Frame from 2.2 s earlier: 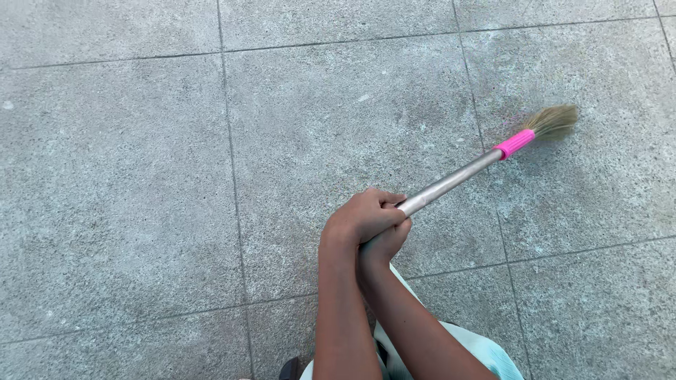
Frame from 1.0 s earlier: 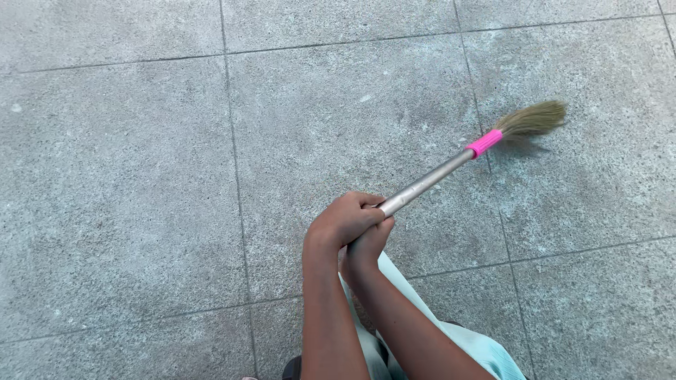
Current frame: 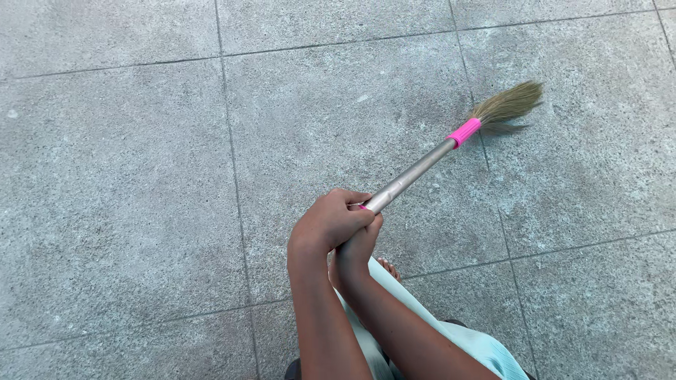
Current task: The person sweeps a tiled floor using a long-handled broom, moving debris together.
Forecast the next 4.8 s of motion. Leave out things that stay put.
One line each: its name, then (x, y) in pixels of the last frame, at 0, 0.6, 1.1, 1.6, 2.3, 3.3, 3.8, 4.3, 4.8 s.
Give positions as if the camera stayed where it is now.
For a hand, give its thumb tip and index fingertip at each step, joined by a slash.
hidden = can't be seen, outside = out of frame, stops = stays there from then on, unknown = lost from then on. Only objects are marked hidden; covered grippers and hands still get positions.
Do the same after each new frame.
grass broom with silver and pink handle: (434, 157) (361, 89) (404, 143) (350, 82) (387, 113) (415, 135) (470, 114) (482, 155) (331, 74)
left hand: (369, 217)/(370, 196) (331, 206)/(318, 172) (334, 223)/(333, 198) (317, 206)/(307, 173) (348, 195)/(345, 177) (349, 204)/(352, 189) (387, 205)/(391, 176) (404, 200)/(407, 188) (349, 171)/(349, 172)
right hand: (351, 205)/(359, 199) (313, 200)/(315, 185) (318, 217)/(333, 209) (302, 198)/(312, 177) (337, 189)/(336, 184) (338, 200)/(348, 198) (376, 195)/(400, 184) (394, 193)/(400, 192) (335, 186)/(345, 154)

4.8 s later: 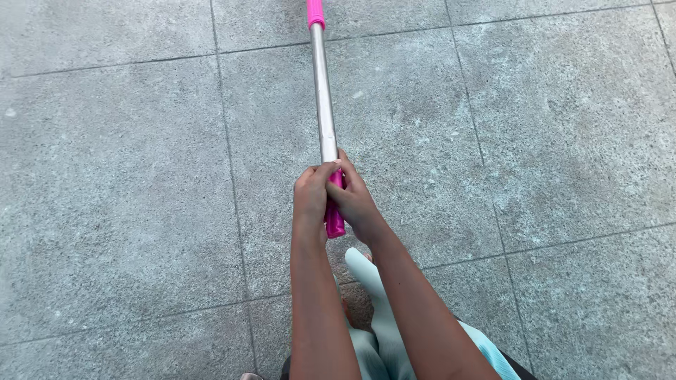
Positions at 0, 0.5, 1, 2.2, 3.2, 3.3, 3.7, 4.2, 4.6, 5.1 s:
grass broom with silver and pink handle: (320, 65) (191, 181) (340, 82) (266, 87) (211, 128) (183, 141) (207, 240) (212, 136) (169, 226) (279, 123)
left hand: (337, 163)/(337, 165) (296, 195)/(288, 199) (374, 189)/(364, 178) (340, 174)/(339, 176) (316, 192)/(309, 192) (313, 195)/(305, 196) (323, 225)/(314, 228) (332, 193)/(324, 192) (299, 222)/(292, 220) (339, 199)/(334, 195)
right hand: (323, 179)/(333, 147) (296, 217)/(286, 208) (359, 201)/(365, 174) (342, 200)/(338, 174) (319, 219)/(308, 192) (319, 221)/(304, 197) (330, 239)/(311, 234) (330, 213)/(316, 188) (300, 240)/(282, 231) (331, 215)/(331, 194)

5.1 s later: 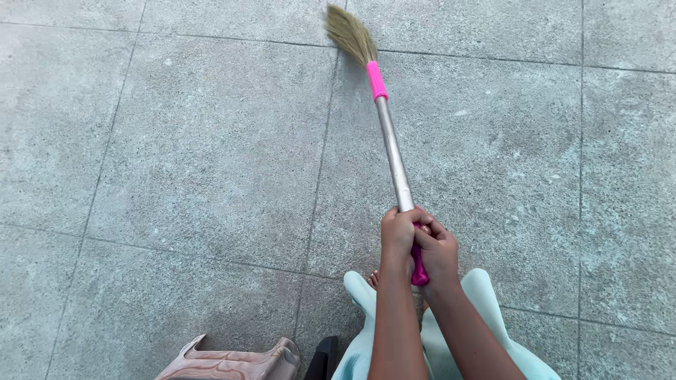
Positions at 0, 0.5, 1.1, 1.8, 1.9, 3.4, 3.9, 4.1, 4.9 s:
grass broom with silver and pink handle: (388, 129) (320, 133) (472, 126) (359, 130) (343, 139) (464, 141) (452, 128) (352, 129) (499, 138)
left hand: (424, 213)/(420, 208) (382, 201)/(385, 201) (450, 220)/(449, 220) (390, 209)/(368, 199) (388, 216)/(357, 206) (443, 216)/(442, 208) (435, 202)/(427, 190) (381, 202)/(360, 192) (459, 212)/(453, 196)
right hand: (411, 226)/(415, 206) (388, 226)/(380, 210) (435, 230)/(439, 213) (385, 224)/(374, 209) (385, 227)/(370, 215) (437, 232)/(445, 216) (423, 220)/(430, 193) (380, 218)/(372, 197) (443, 224)/(458, 196)

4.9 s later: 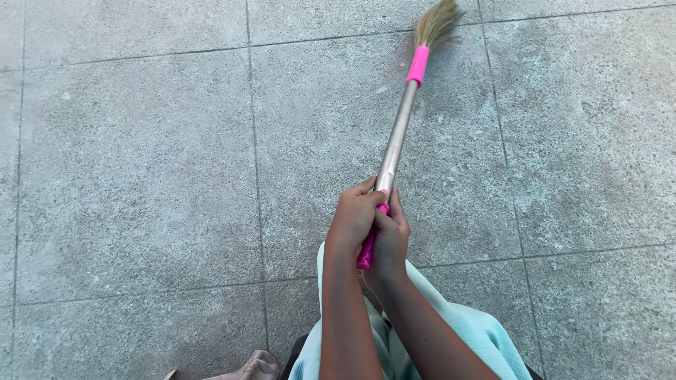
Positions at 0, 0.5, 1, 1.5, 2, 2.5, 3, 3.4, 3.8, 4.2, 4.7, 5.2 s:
grass broom with silver and pink handle: (404, 114) (247, 153) (443, 135) (239, 154) (426, 108) (301, 113) (305, 112) (399, 130) (257, 149) (380, 122) (307, 122) (345, 121)
left hand: (384, 193)/(380, 178) (307, 199)/(301, 193) (401, 198)/(409, 192) (315, 197)/(291, 191) (395, 189)/(399, 171) (339, 190)/(318, 180) (341, 191)/(317, 175) (379, 196)/(380, 184) (315, 201)/(289, 198) (387, 194)/(376, 175) (337, 191)/(320, 179) (363, 192)/(366, 186)
right hand: (369, 208)/(382, 177) (307, 216)/(295, 199) (388, 209)/(399, 187) (315, 213)/(301, 200) (379, 195)/(388, 174) (337, 204)/(330, 185) (335, 208)/(329, 194) (373, 206)/(371, 192) (315, 218)/(301, 209) (374, 208)/(371, 195) (333, 209)/(324, 195) (357, 208)/(352, 192)

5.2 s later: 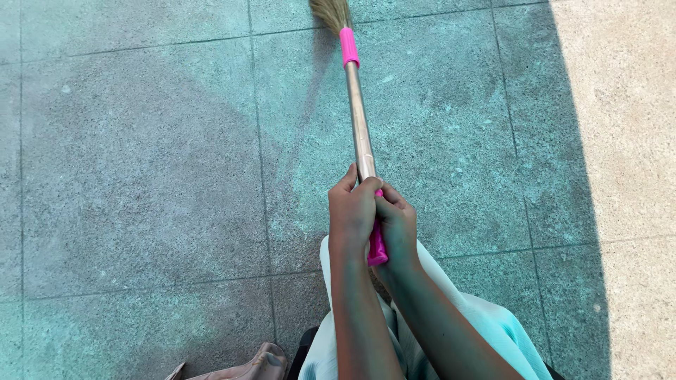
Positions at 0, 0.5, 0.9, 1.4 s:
grass broom with silver and pink handle: (357, 103) (379, 108) (261, 142) (442, 116)
left hand: (376, 178)/(378, 173) (369, 185)/(379, 173) (311, 209)/(299, 202) (406, 190)/(410, 176)
right hand: (370, 195)/(364, 179) (363, 201)/(361, 179) (312, 220)/(295, 211) (393, 202)/(400, 177)

